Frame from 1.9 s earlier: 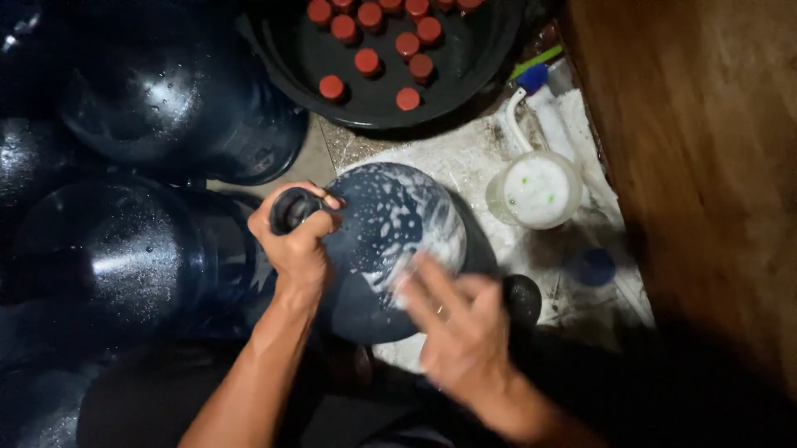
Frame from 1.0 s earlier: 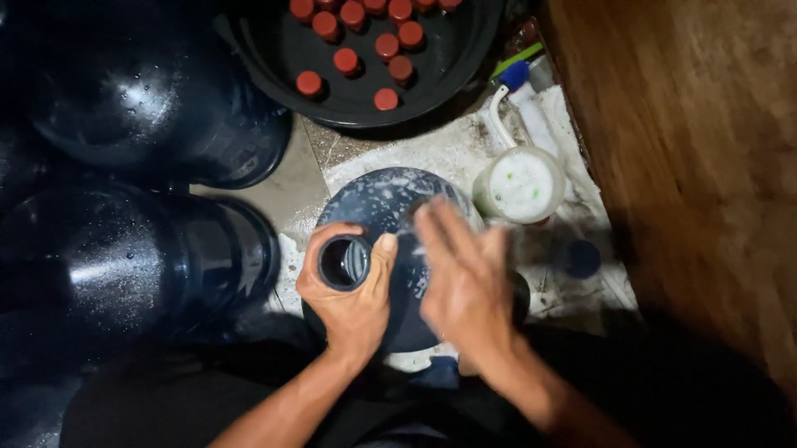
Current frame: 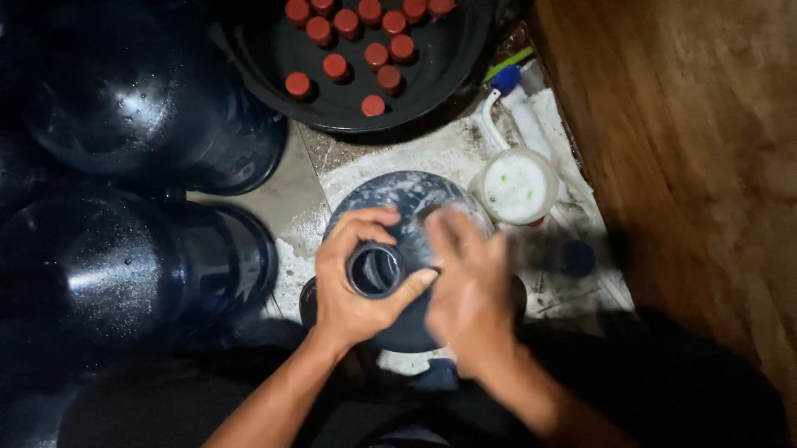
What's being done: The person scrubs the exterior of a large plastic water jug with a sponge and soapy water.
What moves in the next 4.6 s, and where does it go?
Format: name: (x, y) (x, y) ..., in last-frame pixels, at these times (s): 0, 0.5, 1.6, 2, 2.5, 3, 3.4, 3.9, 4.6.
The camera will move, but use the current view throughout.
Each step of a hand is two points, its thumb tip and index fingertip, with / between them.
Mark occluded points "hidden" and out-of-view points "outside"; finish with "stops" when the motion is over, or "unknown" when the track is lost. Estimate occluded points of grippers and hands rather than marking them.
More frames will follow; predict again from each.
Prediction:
large blue plastic water jug: (406, 259) (396, 256) (399, 264) (390, 263) (370, 262) (366, 261) (362, 261) (358, 265) (365, 267)
small scrubbing brush: (438, 230) (442, 243) (447, 252) (462, 235) (422, 260) (419, 288) (450, 254) (434, 260) (444, 247)
left hand: (430, 274)/(394, 246) (361, 236)/(344, 240) (377, 260)/(361, 233) (370, 236)/(343, 240) (321, 224)/(308, 214) (310, 221)/(302, 209) (309, 226)/(301, 211) (304, 232)/(298, 215) (327, 233)/(310, 214)
right hand: (448, 282)/(433, 217) (440, 286)/(434, 234) (445, 288)/(436, 237) (464, 260)/(452, 221) (442, 288)/(411, 260) (427, 305)/(407, 287) (451, 267)/(457, 236) (440, 285)/(443, 250) (459, 272)/(447, 230)

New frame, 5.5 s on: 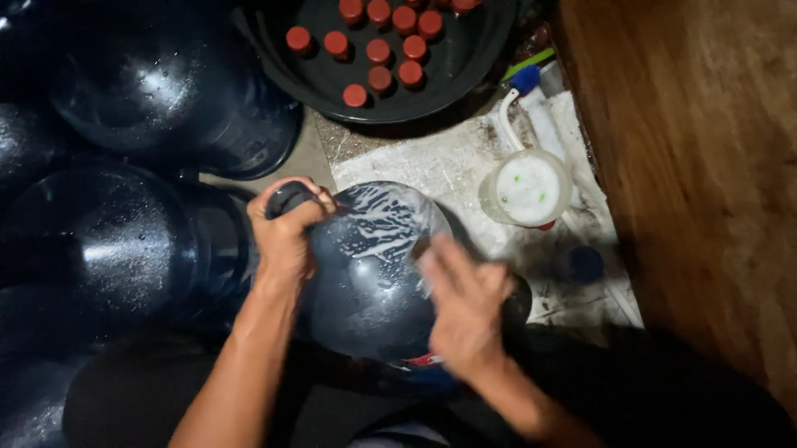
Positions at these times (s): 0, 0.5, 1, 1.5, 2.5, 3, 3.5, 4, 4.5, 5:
large blue plastic water jug: (376, 270) (383, 269) (392, 272) (406, 278) (382, 263) (373, 264) (375, 263) (383, 272) (384, 272) (378, 280)
small scrubbing brush: (428, 259) (407, 288) (430, 235) (414, 248) (426, 256) (429, 258) (424, 242) (441, 210) (452, 219) (407, 222)
left hand: (327, 211)/(320, 193) (341, 206)/(332, 198) (376, 212)/(358, 205) (393, 236)/(373, 231) (332, 195)/(314, 187) (317, 192)/(300, 179) (321, 193)/(306, 177) (338, 204)/(326, 187) (341, 206)/(328, 190) (356, 213)/(347, 201)
right hand: (445, 295)/(424, 254) (427, 320)/(387, 292) (439, 283)/(417, 228) (410, 286)/(405, 233) (442, 292)/(421, 257) (436, 286)/(428, 255) (437, 269)/(424, 234) (450, 244)/(431, 232) (471, 237)/(452, 206) (438, 261)/(398, 217)

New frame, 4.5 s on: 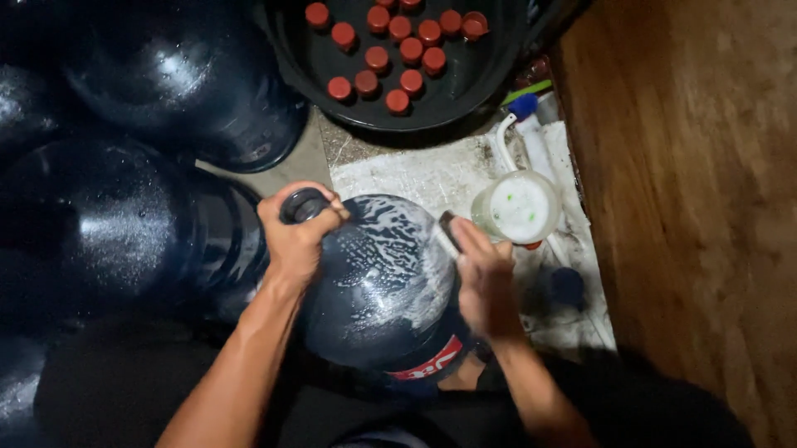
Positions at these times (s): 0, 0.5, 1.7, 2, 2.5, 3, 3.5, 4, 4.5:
large blue plastic water jug: (382, 283) (378, 290) (356, 249) (373, 232) (380, 228) (382, 239) (379, 243) (355, 252) (352, 261)
small scrubbing brush: (451, 236) (408, 235) (516, 200) (393, 229) (381, 233) (449, 214) (434, 228) (406, 279) (413, 262)
left hand: (347, 214)/(336, 198) (362, 223)/(355, 210) (350, 222)/(323, 206) (375, 215)/(352, 204) (341, 209)/(360, 186) (359, 207)/(366, 204) (348, 207)/(339, 203) (306, 211)/(307, 198) (310, 225)/(315, 214)
right hand: (468, 255)/(452, 224) (434, 276)/(399, 230) (522, 203)/(520, 192) (428, 223)/(421, 192) (389, 265)/(397, 214) (458, 254)/(442, 199) (458, 257)/(429, 228) (438, 297)/(418, 266) (445, 281)/(420, 255)

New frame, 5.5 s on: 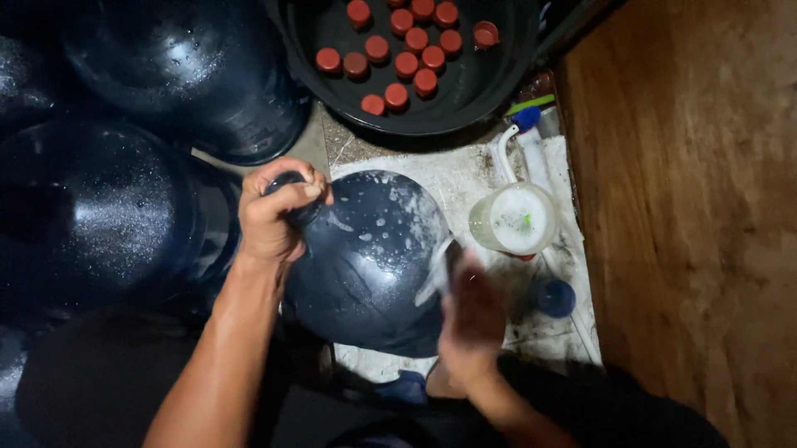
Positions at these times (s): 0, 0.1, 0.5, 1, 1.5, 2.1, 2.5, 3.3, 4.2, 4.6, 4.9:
large blue plastic water jug: (367, 261) (371, 268) (380, 267) (385, 262) (405, 263) (400, 246) (381, 261) (373, 257) (368, 261) (375, 266) (377, 268)
small scrubbing brush: (448, 269) (449, 263) (404, 296) (449, 246) (406, 238) (464, 259) (413, 295) (407, 300) (439, 283) (387, 291) (387, 294)
left hand: (315, 191)/(313, 182) (323, 193)/(320, 185) (337, 197)/(328, 188) (343, 199)/(334, 193) (365, 218)/(361, 221) (379, 191)/(357, 180) (355, 208)/(351, 185) (347, 200)/(343, 179) (346, 210)/(334, 184) (365, 219)/(356, 192) (366, 221)/(358, 198)
right hand: (465, 288)/(459, 266) (453, 292)/(453, 260) (443, 338)/(419, 289) (451, 297)/(432, 244) (412, 277)/(409, 223) (472, 264)/(459, 255) (442, 322)/(416, 296) (430, 330)/(421, 291) (437, 303)/(451, 274) (408, 327)/(379, 296) (425, 322)/(390, 282)

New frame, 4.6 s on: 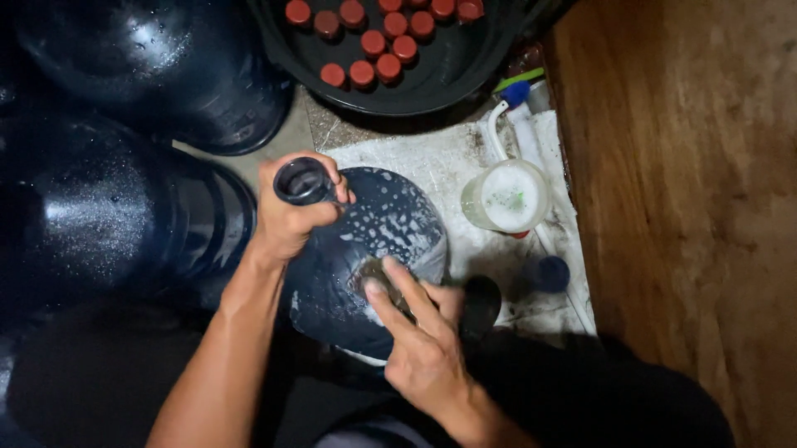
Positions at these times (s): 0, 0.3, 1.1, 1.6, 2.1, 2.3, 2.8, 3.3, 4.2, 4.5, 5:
large blue plastic water jug: (365, 258) (366, 259) (385, 256) (386, 261) (386, 263) (377, 262) (377, 260) (376, 255) (374, 255) (384, 261) (384, 246)
small scrubbing brush: (377, 283) (377, 285) (440, 221) (434, 214) (422, 267) (453, 254) (416, 304) (420, 308) (410, 257) (403, 251) (408, 274)
left hand: (351, 210)/(341, 183) (352, 212)/(344, 189) (383, 206)/(366, 170) (400, 234)/(359, 170) (384, 223)/(364, 206) (359, 212)/(345, 214) (334, 204)/(322, 199) (322, 198)/(314, 190) (352, 198)/(340, 200) (367, 203)/(348, 206) (350, 192)/(334, 200)
right hand: (400, 317)/(369, 288) (417, 312)/(379, 274) (429, 269)/(426, 214) (421, 270)/(428, 205) (440, 309)/(427, 250) (450, 312)/(448, 269) (435, 329)/(420, 303) (435, 335)/(424, 306) (433, 298)/(402, 259) (416, 300)/(388, 255) (424, 323)/(402, 273)

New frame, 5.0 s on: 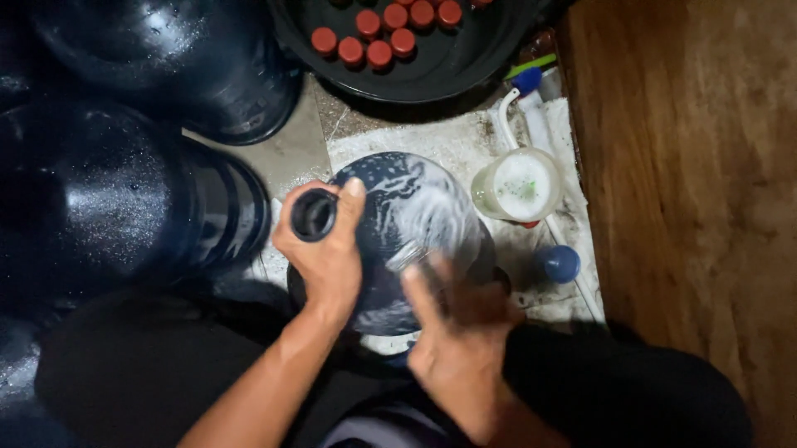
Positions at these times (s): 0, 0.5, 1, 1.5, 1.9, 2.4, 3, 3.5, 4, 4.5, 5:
large blue plastic water jug: (396, 243) (425, 243) (397, 230) (382, 221) (380, 224) (383, 233) (387, 222) (386, 223) (388, 219) (385, 226) (393, 237)
small scrubbing brush: (420, 270) (495, 201) (443, 247) (449, 233) (449, 230) (444, 234) (396, 293) (444, 247) (433, 277) (438, 264) (390, 220)
left hand: (362, 188)/(345, 196) (436, 243)/(392, 182) (345, 192)/(317, 178) (303, 167)/(284, 156) (308, 171)/(294, 158) (324, 183)/(317, 172) (328, 174)/(318, 167) (325, 173)/(311, 165) (310, 168)/(297, 162) (308, 184)/(298, 172) (347, 193)/(330, 181)
right hand: (435, 320)/(414, 270) (474, 249)/(472, 204) (482, 262)/(455, 238) (447, 282)/(435, 253) (449, 255)/(458, 223) (450, 268)/(440, 234) (417, 317)/(395, 294) (440, 282)/(437, 261) (433, 312)/(427, 279) (446, 284)/(453, 254) (414, 273)/(378, 222)

